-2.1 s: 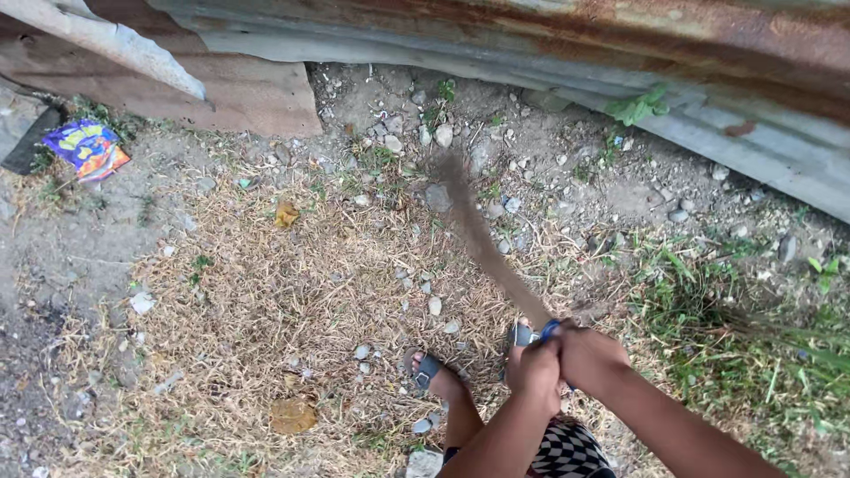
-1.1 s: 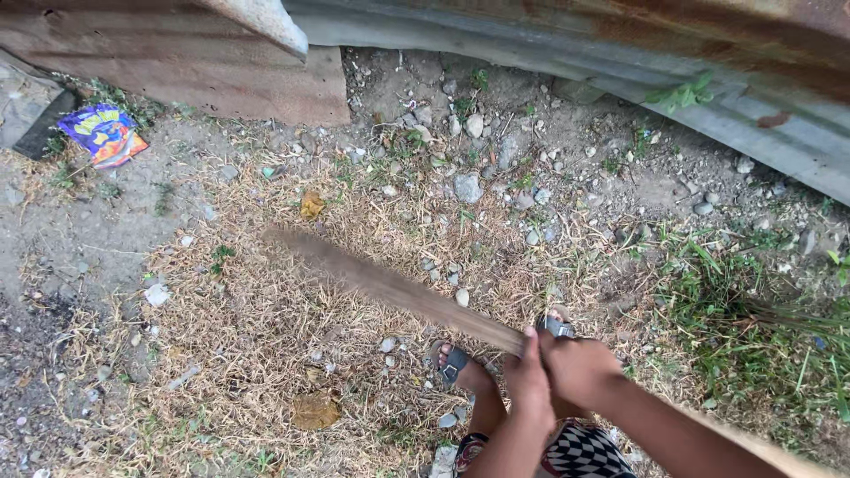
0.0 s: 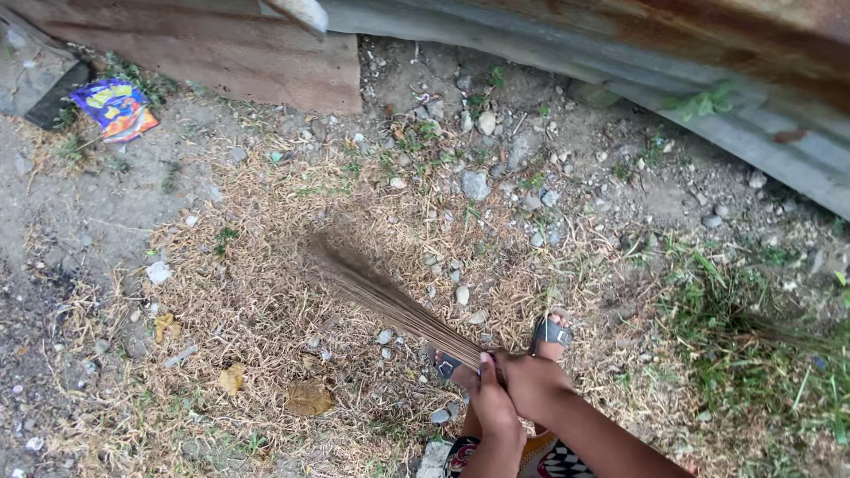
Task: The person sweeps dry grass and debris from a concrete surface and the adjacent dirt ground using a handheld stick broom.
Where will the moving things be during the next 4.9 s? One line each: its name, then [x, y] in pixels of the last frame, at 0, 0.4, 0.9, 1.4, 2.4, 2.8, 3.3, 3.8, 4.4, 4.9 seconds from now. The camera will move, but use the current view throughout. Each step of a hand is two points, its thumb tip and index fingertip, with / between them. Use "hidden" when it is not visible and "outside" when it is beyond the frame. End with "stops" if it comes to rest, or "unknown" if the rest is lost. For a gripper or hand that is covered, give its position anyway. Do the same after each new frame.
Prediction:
stick broom with blue band: [458, 348] [505, 326] [540, 324] [538, 288] [550, 226] [499, 230] [526, 195] [582, 253] [634, 291] [556, 329]
left hand: [482, 361]/[491, 360] [529, 344]/[536, 357] [572, 342]/[567, 336] [575, 294]/[568, 286] [575, 253]/[574, 245] [524, 248]/[539, 232] [538, 234]/[546, 219] [618, 272]/[622, 266] [665, 312]/[664, 309] [585, 331]/[592, 327]
right hand: [504, 377]/[506, 365] [528, 373]/[534, 367] [563, 367]/[571, 355] [582, 305]/[591, 296] [588, 258]/[596, 251] [546, 245]/[548, 230] [547, 223]/[554, 225] [631, 277]/[631, 262] [679, 325]/[673, 301] [613, 362]/[601, 318]

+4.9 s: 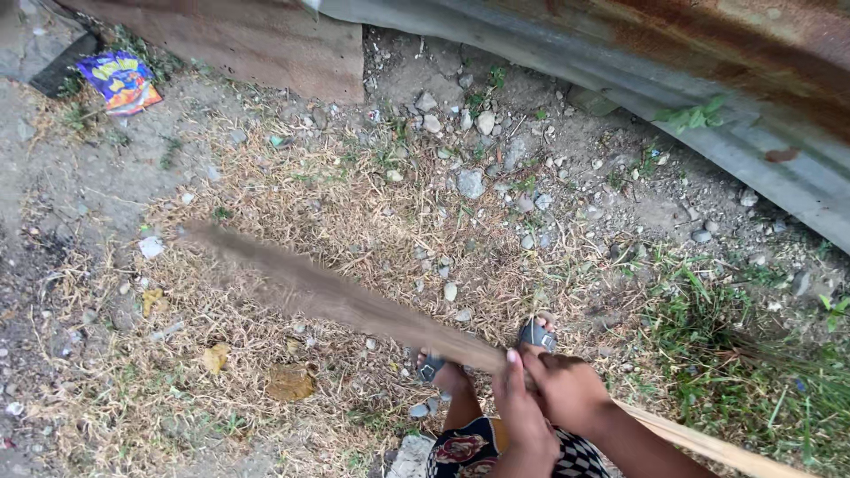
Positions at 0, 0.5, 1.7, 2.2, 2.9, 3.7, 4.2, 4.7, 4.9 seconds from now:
stick broom with blue band: [482, 356] [415, 335] [411, 269] [423, 347] [412, 355] [473, 331] [537, 281] [476, 319] [495, 328]
left hand: [508, 360]/[517, 355] [441, 346]/[450, 339] [430, 303]/[427, 287] [448, 351]/[459, 345] [440, 359]/[448, 348] [506, 346]/[501, 340] [567, 300]/[563, 304] [496, 315]/[513, 309] [518, 327]/[528, 321]
right hand: [534, 391]/[525, 347] [452, 357]/[461, 348] [432, 302]/[443, 296] [461, 373]/[467, 352] [446, 367]/[451, 354] [505, 367]/[516, 342] [574, 312]/[583, 297] [517, 329]/[521, 321] [539, 339]/[536, 322]

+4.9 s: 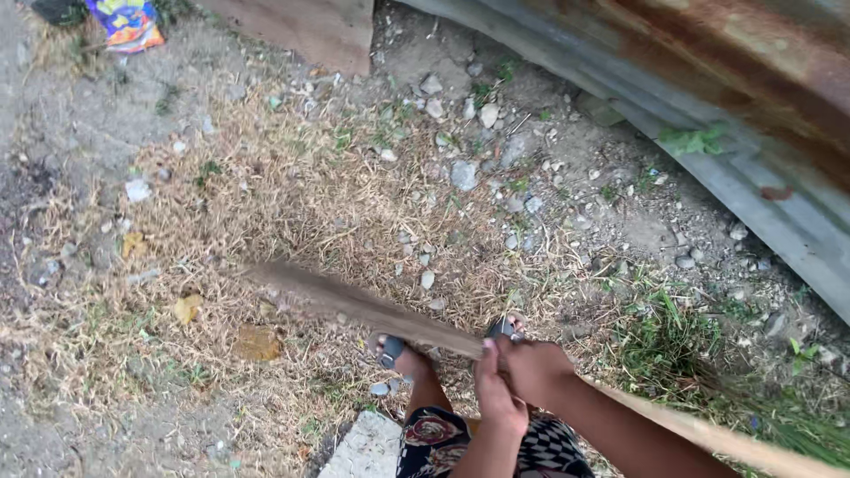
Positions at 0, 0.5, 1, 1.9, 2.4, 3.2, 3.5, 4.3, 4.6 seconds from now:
stick broom with blue band: [461, 343] [385, 346] [346, 306] [406, 241] [434, 228] [544, 173] [521, 164] [505, 179] [538, 184]
left hand: [485, 346]/[496, 341] [407, 352]/[416, 342] [356, 318]/[376, 311] [429, 259]/[431, 254] [451, 233]/[453, 227] [569, 175]/[574, 178] [541, 169]/[550, 173] [524, 189]/[529, 185] [567, 198]/[556, 194]
right hand: [504, 365]/[505, 346] [420, 363]/[431, 348] [366, 335]/[383, 328] [432, 274]/[445, 257] [472, 254]/[480, 229] [572, 190]/[591, 168] [543, 178]/[562, 163] [532, 195]/[544, 182] [558, 202]/[582, 197]

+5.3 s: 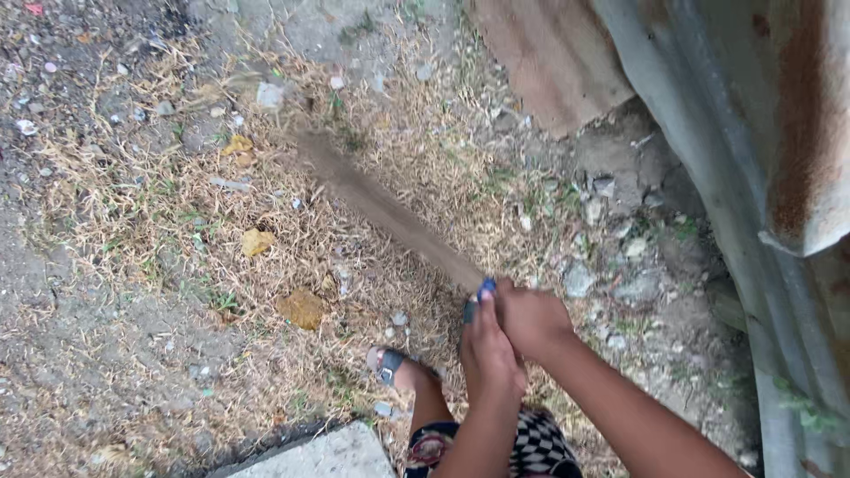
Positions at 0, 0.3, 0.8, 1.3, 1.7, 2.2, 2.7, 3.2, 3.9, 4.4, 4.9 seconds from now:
stick broom with blue band: [466, 275] [506, 284] [489, 271] [473, 219] [471, 246] [559, 257] [554, 251] [578, 272] [606, 288] [545, 263] [522, 284]
small green scrap: [334, 104] [334, 104] [334, 104] [334, 104] [177, 177] [259, 183] stops
left hand: [483, 295]/[490, 296] [520, 302]/[527, 303] [506, 294]/[509, 294] [491, 248]/[487, 242] [505, 259]/[508, 263] [580, 281]/[591, 282] [580, 276]/[585, 271] [604, 292]/[604, 297] [633, 305]/[631, 304] [569, 275]/[575, 277] [543, 296]/[555, 292]
right hand: [498, 302]/[509, 299] [526, 320]/[538, 316] [500, 309]/[516, 304] [482, 257]/[498, 256] [506, 282]/[514, 251] [580, 298]/[603, 286] [582, 284]/[596, 279] [601, 303]/[614, 297] [628, 321]/[647, 306] [580, 297]/[590, 286] [553, 314]/[565, 304]

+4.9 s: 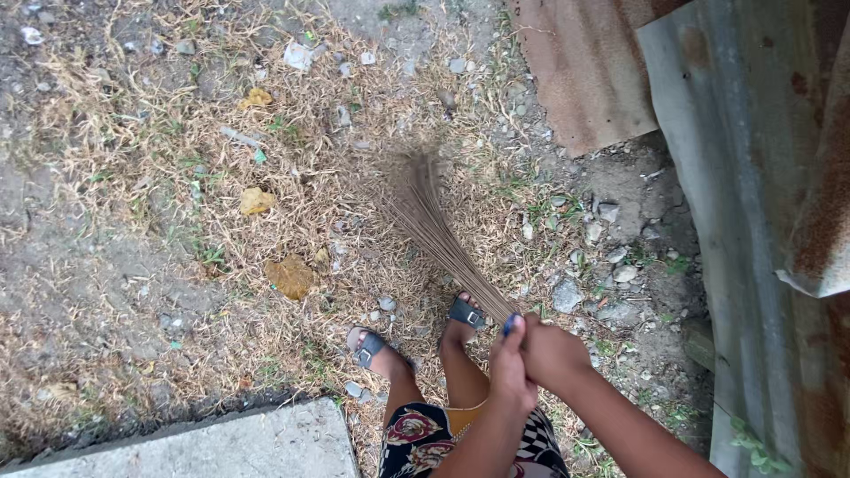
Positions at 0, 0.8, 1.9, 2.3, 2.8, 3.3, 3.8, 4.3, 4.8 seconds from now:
stick broom with blue band: [495, 305] [496, 310] [481, 263] [466, 317] [408, 239] [362, 304] [384, 374] [358, 334] [349, 308]
large brown leaf: [290, 276] [290, 276] [290, 276] [290, 276] [290, 276] [180, 265] [91, 205] hidden hidden
left hand: [515, 321]/[526, 319] [525, 322]/[525, 325] [499, 265]/[508, 266] [480, 323]/[486, 313] [421, 255]/[423, 250] [382, 311]/[392, 305] [398, 358]/[404, 353] [375, 337]/[373, 327] [364, 314]/[362, 305]
right hand: [521, 340]/[533, 332] [535, 341]/[543, 326] [523, 285]/[542, 274] [501, 336]/[514, 313] [450, 273]/[469, 249] [401, 318]/[413, 309] [411, 373]/[417, 356] [404, 342]/[408, 320] [390, 323]/[398, 302]

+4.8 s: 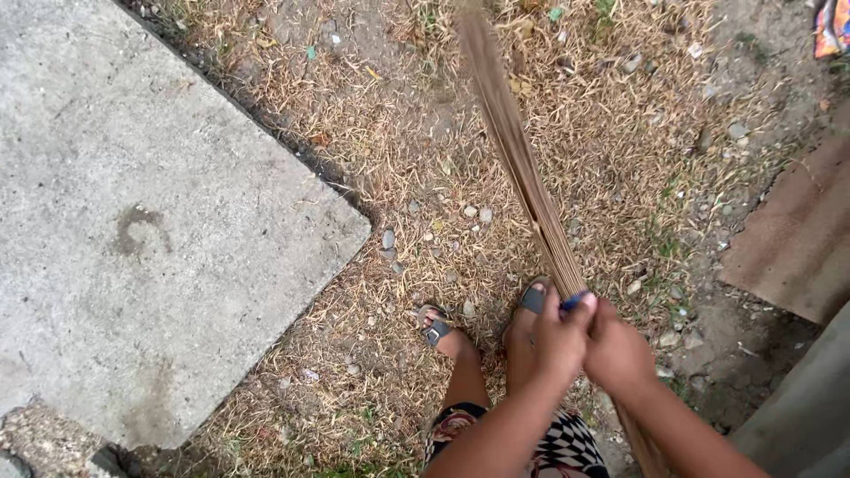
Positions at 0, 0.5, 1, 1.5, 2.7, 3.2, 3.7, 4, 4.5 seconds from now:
stick broom with blue band: [564, 276] [664, 247] [620, 309] [586, 340] [604, 339] [539, 295] [459, 261] [527, 199] [431, 207]
left hand: [587, 298]/[577, 286] [701, 273]/[690, 264] [649, 331]/[642, 320] [617, 363]/[606, 360] [633, 359]/[610, 333] [567, 310]/[557, 294] [481, 273]/[473, 262] [533, 228]/[515, 211] [459, 228]/[452, 224]
right hand: [580, 322]/[594, 315] [682, 307]/[706, 311] [634, 353]/[657, 358] [604, 391]/[627, 388] [609, 382]/[616, 371] [558, 338]/[566, 311] [490, 291]/[477, 260] [540, 238]/[543, 197] [466, 230]/[459, 231]

